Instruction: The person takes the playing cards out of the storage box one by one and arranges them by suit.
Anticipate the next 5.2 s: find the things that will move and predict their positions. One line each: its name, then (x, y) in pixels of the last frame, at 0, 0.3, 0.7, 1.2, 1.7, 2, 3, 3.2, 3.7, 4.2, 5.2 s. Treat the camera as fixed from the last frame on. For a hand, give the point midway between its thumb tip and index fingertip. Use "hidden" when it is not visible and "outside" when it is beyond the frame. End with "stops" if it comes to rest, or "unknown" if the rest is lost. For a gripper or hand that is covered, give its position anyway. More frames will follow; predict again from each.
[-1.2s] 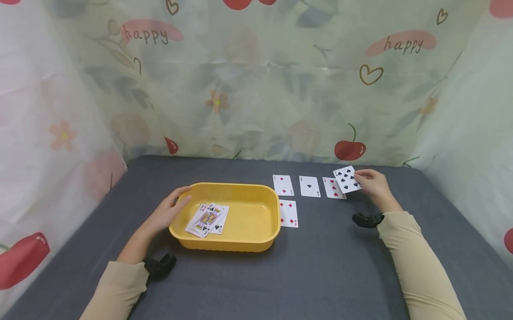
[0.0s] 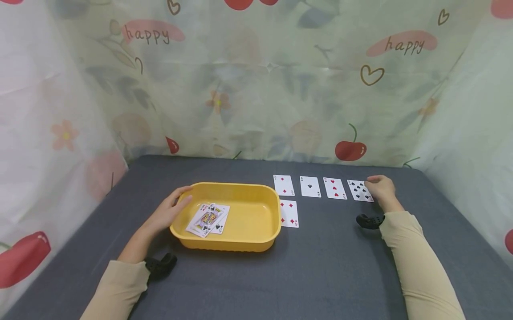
king of clubs card: (208, 220) (208, 220) (208, 220) (208, 220) (208, 220) (208, 220) (210, 223) (215, 225) (220, 217) (230, 199) (280, 188)
right hand: (363, 180) (340, 170) (294, 168) (242, 182) (215, 203) (209, 207) (212, 217) (214, 217) (220, 206) (231, 189) (282, 175)

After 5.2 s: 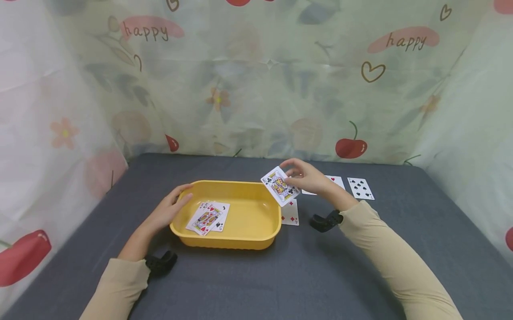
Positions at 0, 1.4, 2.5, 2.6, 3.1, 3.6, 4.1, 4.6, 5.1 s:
king of clubs card: (281, 186) (316, 209) stops
right hand: (282, 173) (316, 200) (274, 186) (265, 186) (230, 190) (218, 202) (219, 209) (222, 214) (221, 206)

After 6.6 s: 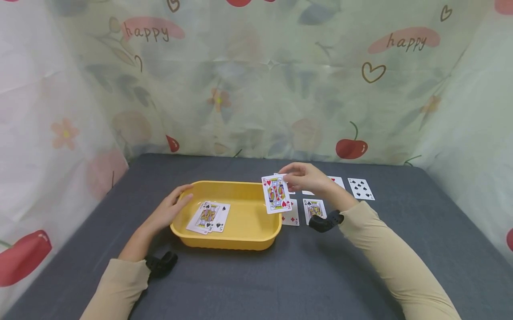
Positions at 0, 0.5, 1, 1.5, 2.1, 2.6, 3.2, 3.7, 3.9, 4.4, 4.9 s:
king of hearts card: (277, 194) (307, 194) (332, 200) (347, 205) (346, 212) stops
right hand: (281, 176) (310, 177) (333, 181) (346, 187) (345, 196) (346, 199) (313, 186) (264, 180) (248, 181) (218, 194) (205, 207)

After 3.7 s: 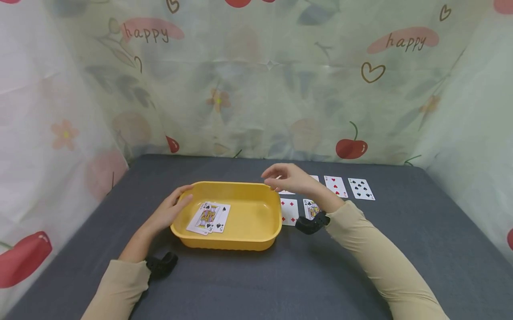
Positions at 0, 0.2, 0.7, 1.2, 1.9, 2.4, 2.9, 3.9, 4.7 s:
king of spades card: (208, 217) (208, 217) (208, 217) (207, 218) (208, 220) (222, 219) (227, 218) (264, 190) (333, 191)
right hand: (264, 180) (248, 181) (218, 194) (205, 207) (207, 217) (212, 218) (218, 209) (265, 175) (332, 176)

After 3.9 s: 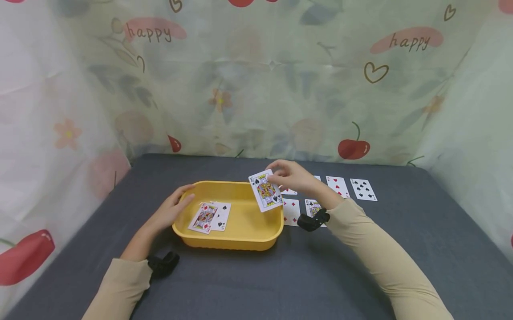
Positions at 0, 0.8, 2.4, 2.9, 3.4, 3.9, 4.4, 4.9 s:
king of spades card: (266, 190) (336, 191) (376, 215) stops
right hand: (266, 175) (334, 176) (377, 201) (341, 185) (277, 177) (231, 187) (215, 203) (216, 209)

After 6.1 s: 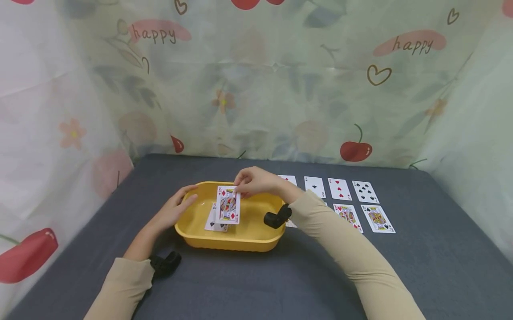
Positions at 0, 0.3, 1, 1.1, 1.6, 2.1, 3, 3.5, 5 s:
queen of diamonds card: (228, 204) (256, 195) (302, 203) (304, 209) (295, 241) (295, 250) stops
five of spades card: (215, 220) (215, 220) (215, 220) (215, 220) (215, 220) (215, 220) (215, 220) (219, 217) (230, 205)
right hand: (237, 189) (264, 180) (307, 188) (309, 193) (299, 221) (299, 218) (234, 192) (220, 208) (234, 189)

